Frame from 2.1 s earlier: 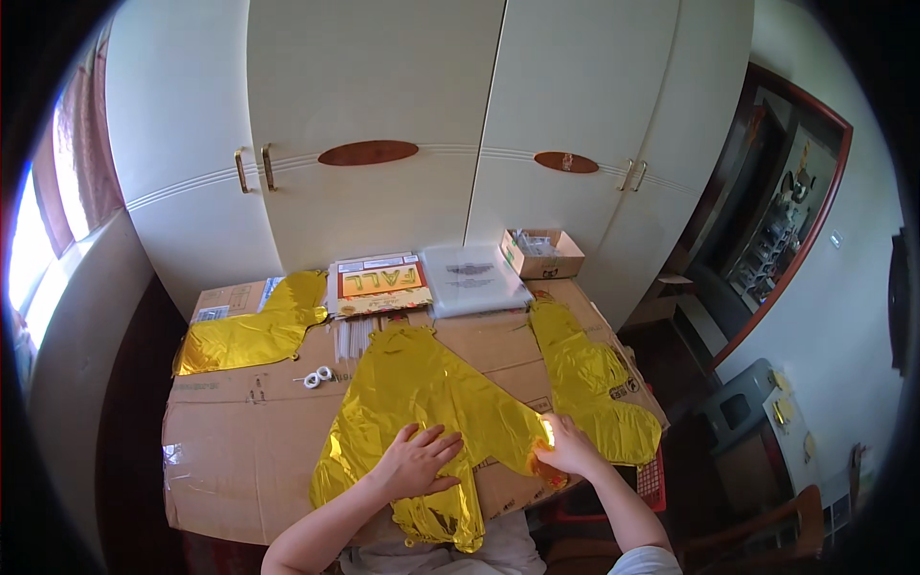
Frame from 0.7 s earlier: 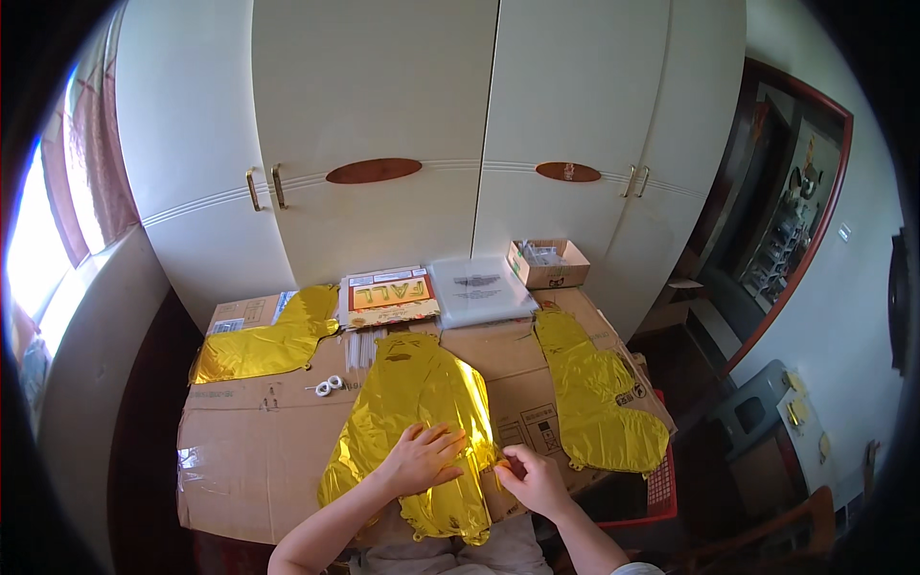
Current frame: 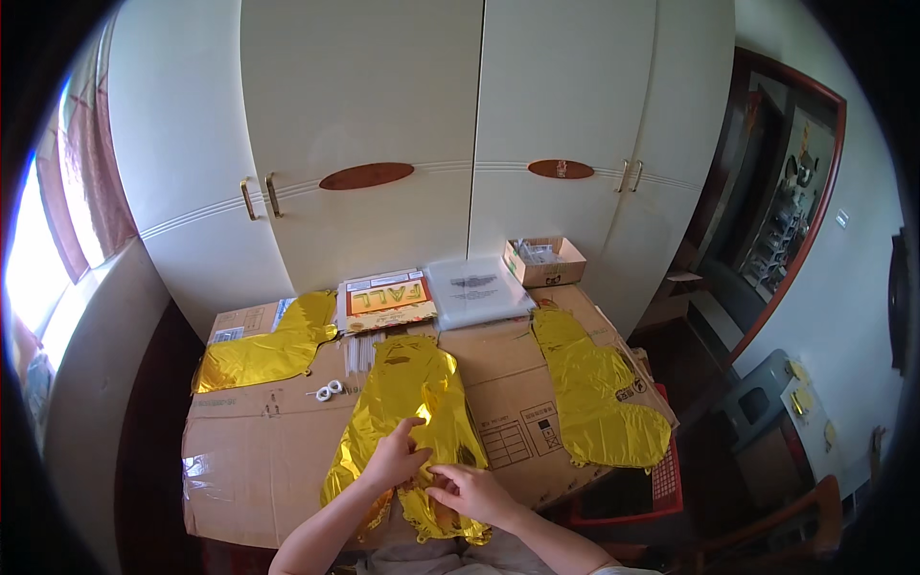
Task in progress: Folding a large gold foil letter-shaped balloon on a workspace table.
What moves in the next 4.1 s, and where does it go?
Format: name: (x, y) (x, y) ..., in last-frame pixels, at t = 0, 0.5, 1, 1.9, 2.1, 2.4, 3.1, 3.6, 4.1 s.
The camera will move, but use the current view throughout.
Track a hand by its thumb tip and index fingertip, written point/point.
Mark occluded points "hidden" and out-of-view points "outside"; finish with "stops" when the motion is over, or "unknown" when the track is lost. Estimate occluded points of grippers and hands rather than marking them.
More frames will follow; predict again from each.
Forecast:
left hand: (430, 453)/(420, 421) (416, 456)/(414, 435) (418, 464)/(415, 439) (445, 428)/(445, 410) (449, 405)/(450, 386) (446, 394)/(447, 376) (448, 390)/(444, 360) (452, 394)/(445, 360) (457, 407)/(444, 359)
right hand: (431, 488)/(432, 471) (463, 420)/(458, 395) (458, 427)/(454, 397) (458, 432)/(453, 403) (454, 431)/(451, 403) (455, 432)/(451, 403) (459, 435)/(457, 394) (472, 460)/(465, 413) (475, 470)/(465, 431)

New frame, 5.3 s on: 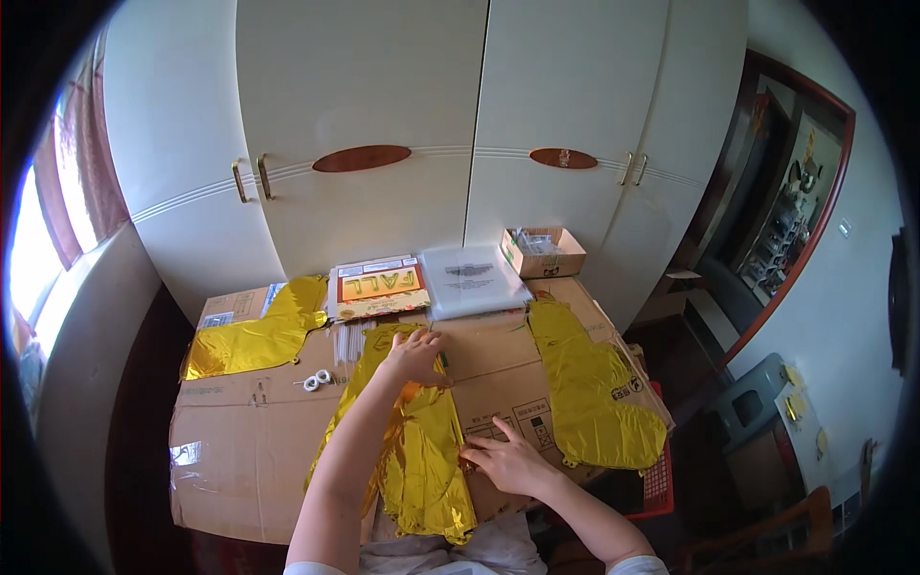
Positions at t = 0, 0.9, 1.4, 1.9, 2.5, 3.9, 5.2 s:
left hand: (449, 390)/(441, 339) (453, 418)/(445, 382) (450, 397)/(440, 361) (450, 414)/(436, 346) (451, 413)/(435, 345) unknown
right hand: (479, 464)/(465, 450) (482, 460)/(466, 450) (483, 460)/(465, 449) (483, 460)/(467, 451) (459, 383)/(457, 377) (467, 456)/(454, 400) (384, 456)/(371, 434)

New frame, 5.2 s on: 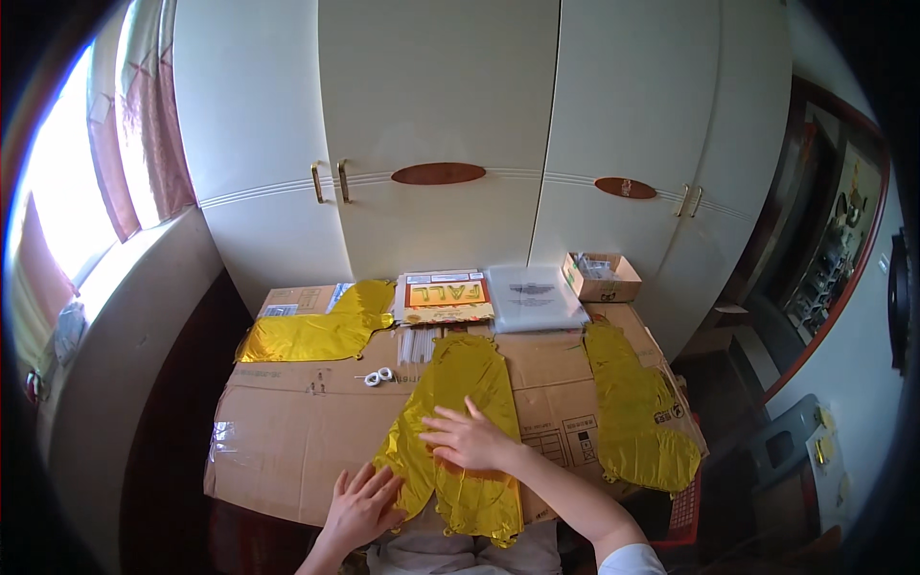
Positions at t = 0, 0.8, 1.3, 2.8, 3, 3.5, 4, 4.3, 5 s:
large gold foil letter balloon: (457, 425) (457, 428) (454, 431) (465, 437) (466, 434) (468, 432) (481, 436) stops
left hand: (405, 514)/(395, 480) (400, 527)/(387, 495) (398, 527)/(383, 495) (386, 491)/(374, 490) (382, 491)/(371, 492) (380, 494)/(371, 494) (485, 505)/(473, 507) (505, 506)/(494, 495) (467, 456)/(464, 408)
right hand: (434, 454)/(424, 432) (448, 462)/(445, 452) (451, 462)/(445, 452) (465, 491)/(444, 487) (484, 479)/(462, 465) (503, 544)/(491, 521) (490, 455)/(493, 436) (493, 466)/(498, 447) (502, 470)/(502, 468)

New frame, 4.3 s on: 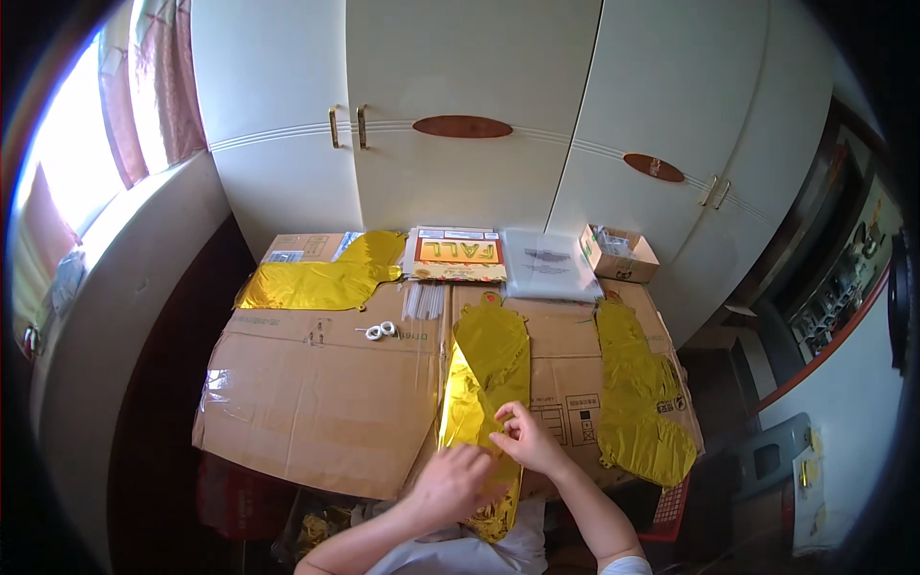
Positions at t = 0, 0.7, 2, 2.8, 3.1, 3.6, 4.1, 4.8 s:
large gold foil letter balloon: (484, 402) (485, 407) (507, 409) stops
left hand: (499, 480)/(489, 466) (464, 422)/(466, 371) (485, 425)/(482, 368) (481, 429)/(482, 370) (483, 427)/(482, 371) (482, 432)/(481, 371) (482, 436)/(492, 379) (482, 467)/(500, 421)
right hand: (490, 436)/(498, 415) (498, 441)/(499, 438) (524, 443)/(524, 441) (482, 468)/(475, 449) (475, 481)/(468, 458) (485, 479)/(481, 451) (525, 492)/(539, 461) (555, 464)/(541, 450)

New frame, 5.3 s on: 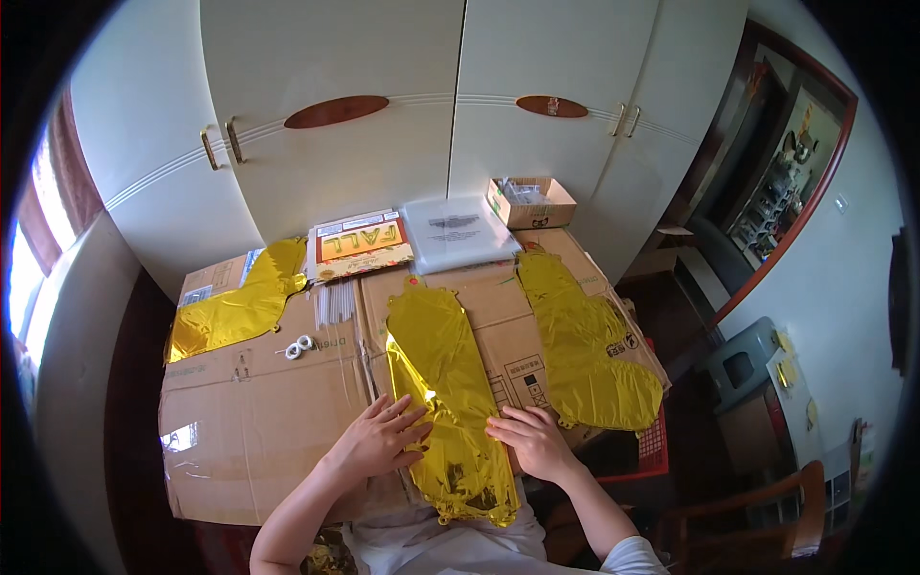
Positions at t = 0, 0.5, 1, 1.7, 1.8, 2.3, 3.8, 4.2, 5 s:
large gold foil letter balloon: (448, 398) (445, 398) (444, 398) (424, 398) (423, 398) (423, 397) (420, 399) (425, 401) (437, 394)
left hand: (421, 457)/(428, 425) (413, 460)/(407, 420) (408, 467)/(390, 415) (392, 462)/(394, 448) (397, 464)/(400, 447) (409, 464)/(415, 441) (429, 452)/(415, 448) (449, 439)/(439, 403) (489, 455)/(494, 419)
right hand: (510, 438)/(492, 431) (479, 452)/(478, 433) (438, 443)/(427, 403) (447, 499)/(446, 449) (446, 500)/(447, 451) (451, 483)/(448, 460) (486, 465)/(483, 442) (506, 460)/(513, 415) (541, 433)/(556, 404)

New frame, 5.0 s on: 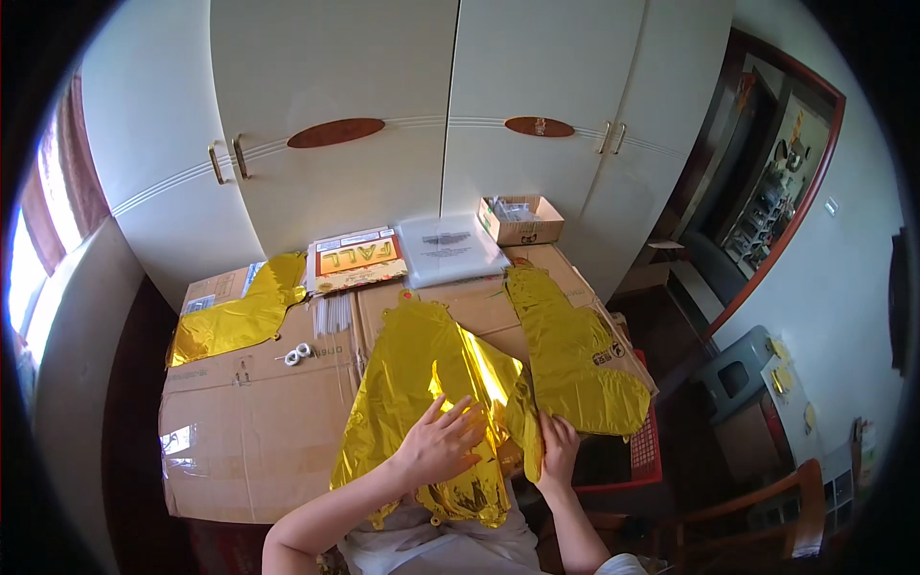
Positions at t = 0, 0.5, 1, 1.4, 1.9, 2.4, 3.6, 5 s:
left hand: (479, 458)/(483, 423) (465, 469)/(478, 432) (442, 397)/(438, 397) (451, 399)/(456, 396) (447, 429)/(440, 440) (446, 431)/(430, 415) (477, 425)/(486, 390) (478, 386)/(458, 333)
right hand: (529, 437)/(543, 410) (503, 463)/(487, 435) (490, 458)/(498, 424) (489, 449)/(495, 423) (508, 443)/(512, 442) (504, 450)/(504, 432) (521, 449)/(505, 432) (511, 452)/(501, 440)

